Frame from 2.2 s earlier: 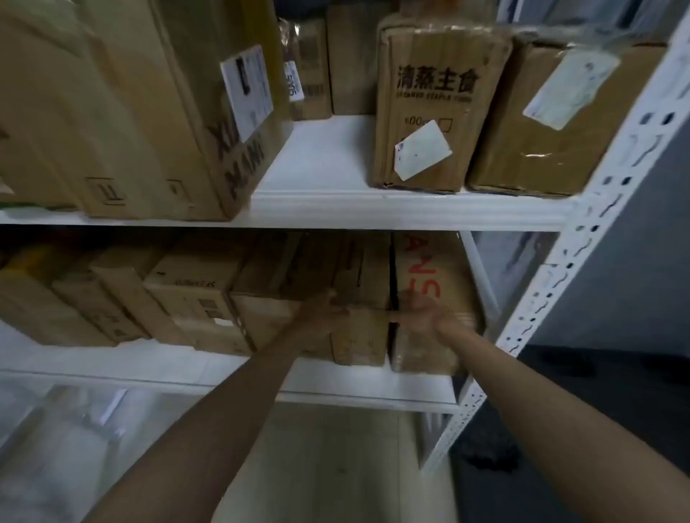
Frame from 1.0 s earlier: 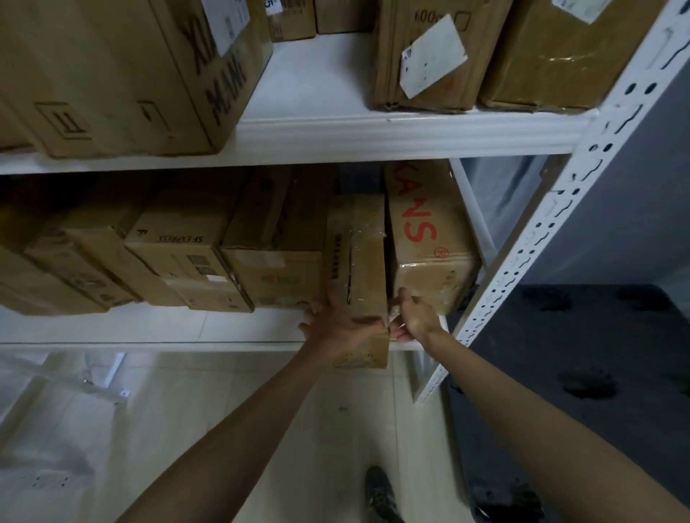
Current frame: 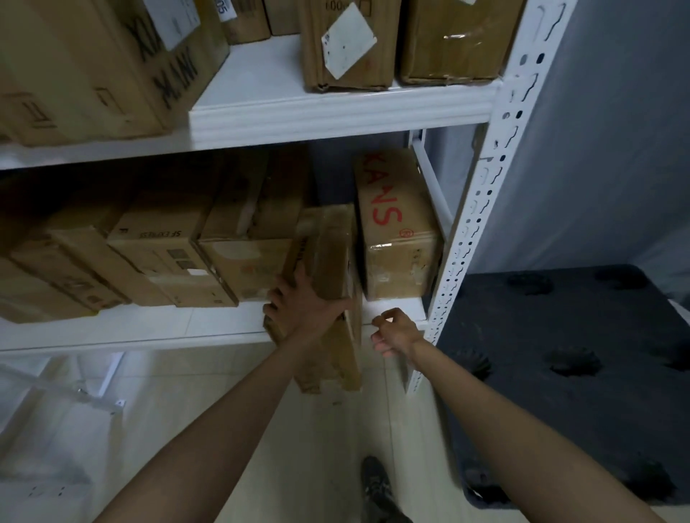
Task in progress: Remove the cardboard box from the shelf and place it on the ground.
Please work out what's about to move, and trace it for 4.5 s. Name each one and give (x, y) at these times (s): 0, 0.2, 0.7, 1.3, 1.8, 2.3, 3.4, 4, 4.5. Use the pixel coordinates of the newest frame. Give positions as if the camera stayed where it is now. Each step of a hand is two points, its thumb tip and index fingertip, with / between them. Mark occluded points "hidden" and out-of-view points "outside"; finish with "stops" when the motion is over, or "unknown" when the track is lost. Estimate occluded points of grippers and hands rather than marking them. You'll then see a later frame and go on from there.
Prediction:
flat cardboard box with black Chinese characters: (323, 291) (313, 342) (349, 446) (548, 477) (572, 404) (541, 321) (463, 299) (457, 303) (459, 315)
left hand: (355, 299)/(298, 262) (330, 340)/(274, 302) (310, 506)/(285, 442) (550, 492)/(527, 489) (579, 399)/(567, 404) (531, 300)/(531, 311) (460, 308)/(457, 305) (464, 320)/(451, 314) (522, 304)/(515, 297)
right hand: (375, 319)/(380, 318) (366, 364)/(381, 358) (405, 476)/(416, 467) (660, 512)/(650, 512) (681, 415)/(684, 408) (625, 317)/(648, 327) (516, 313)/(515, 305) (505, 315)/(504, 310) (551, 311)/(544, 304)

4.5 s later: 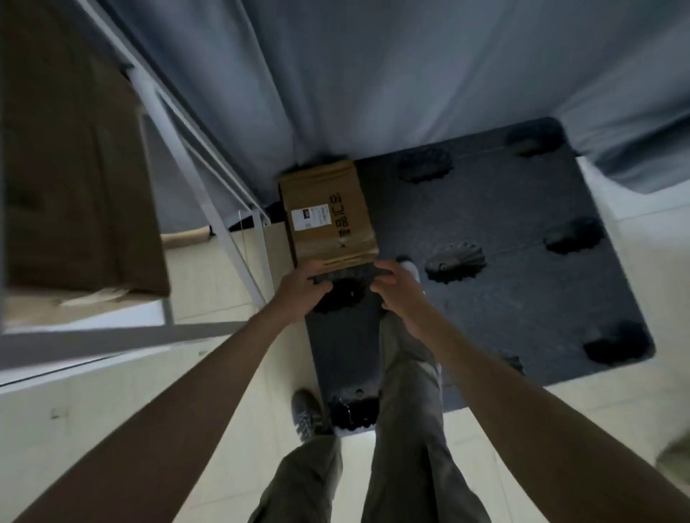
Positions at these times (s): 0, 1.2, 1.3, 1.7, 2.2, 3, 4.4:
left hand: (332, 281)/(330, 262) outside outside outside outside outside outside
right hand: (375, 287)/(373, 268) outside outside outside outside outside (38, 516)/(57, 486)

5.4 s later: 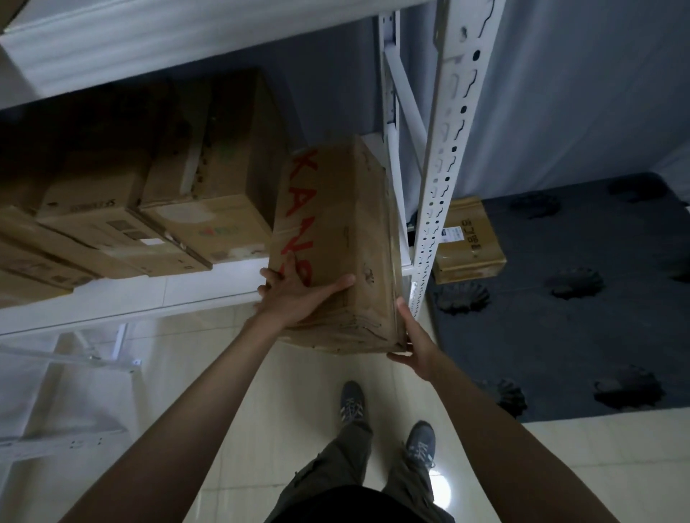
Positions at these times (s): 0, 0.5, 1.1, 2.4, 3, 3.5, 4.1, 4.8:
cardboard box with red KANS lettering: (334, 248) (359, 318) (354, 450) (589, 347) (502, 316) (495, 316) (479, 299) (479, 299)
left hand: (352, 278)/(288, 249) (356, 351)/(308, 313) (331, 520)/(302, 418) (580, 397)/(520, 363) (497, 369)/(468, 343) (481, 368)/(461, 340) (496, 382)/(474, 354) (542, 295)/(513, 272)
right hand: (397, 298)/(385, 315) (425, 360)/(425, 367) (425, 503)/(445, 482) (603, 414)/(630, 399) (527, 361)/(541, 340) (523, 363)/(537, 340) (544, 366)/(541, 349) (600, 243)/(574, 233)

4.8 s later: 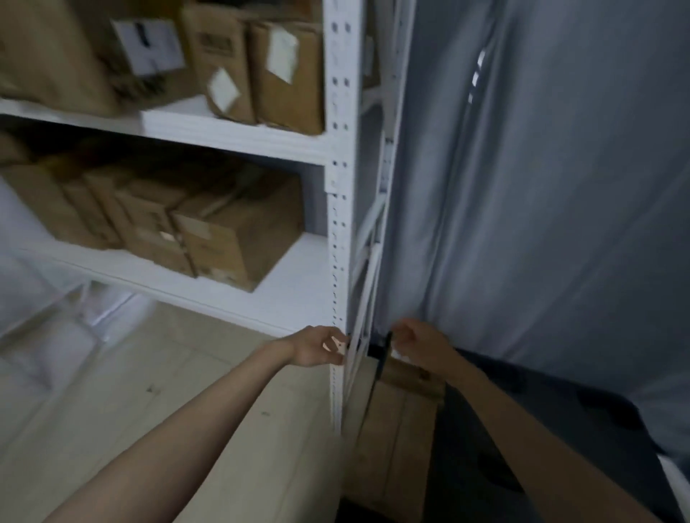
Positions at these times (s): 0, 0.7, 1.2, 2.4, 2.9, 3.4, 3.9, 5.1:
cardboard box with green print: (239, 226) (239, 226) (239, 226) (241, 239) (248, 239) (248, 254) (245, 249) (227, 278)
left hand: (345, 360)/(345, 343) (138, 287)/(146, 275) (132, 255)/(136, 247) (201, 216)/(198, 194) (207, 222)/(205, 195) (190, 257)/(190, 243) (190, 229)/(205, 228) (144, 273)/(156, 275)
right hand: (398, 343)/(393, 333) (198, 277)/(206, 268) (197, 243)/(201, 239) (246, 226)/(259, 227) (258, 237)/(268, 235) (242, 271)/(260, 262) (250, 281)/(270, 276) (226, 299)/(248, 312)

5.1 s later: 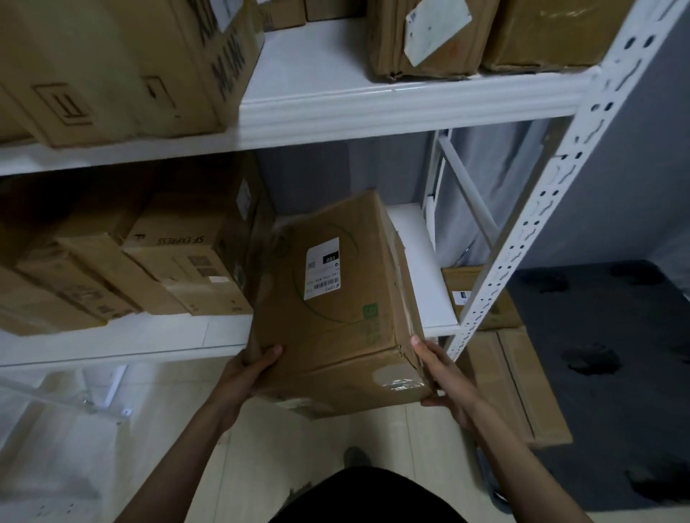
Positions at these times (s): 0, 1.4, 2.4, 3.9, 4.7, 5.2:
cardboard box with green print: (336, 304) outside outside (589, 306) (535, 312) (510, 310)
left hand: (281, 349)/(275, 341) outside outside outside/(640, 284) (582, 292)/(553, 290) (564, 308)/(539, 300)
right hand: (414, 338)/(415, 339) outside outside outside (632, 290)/(621, 286) (602, 296)/(593, 292)

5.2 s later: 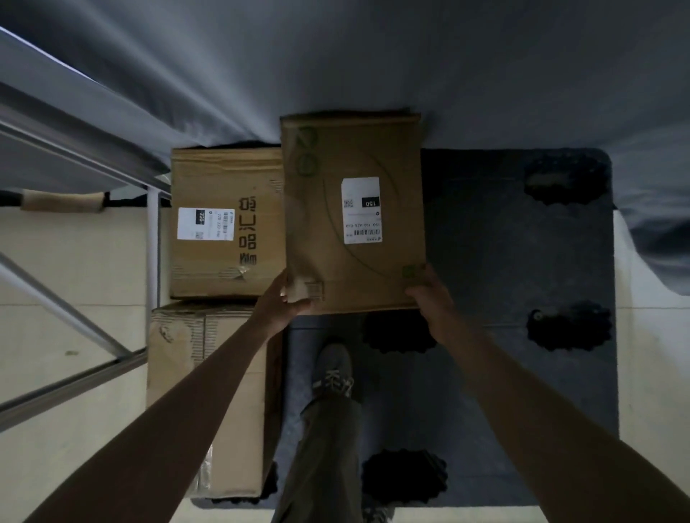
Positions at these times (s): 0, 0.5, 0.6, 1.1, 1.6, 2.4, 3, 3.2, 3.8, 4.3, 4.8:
cardboard box with green print: (354, 213) (348, 181) stops
left hand: (316, 304)/(296, 268) (327, 366)/(298, 302) (333, 443)/(294, 351) unknown
right hand: (406, 283)/(407, 261) (439, 337)/(452, 278) (471, 407)/(484, 318) unknown

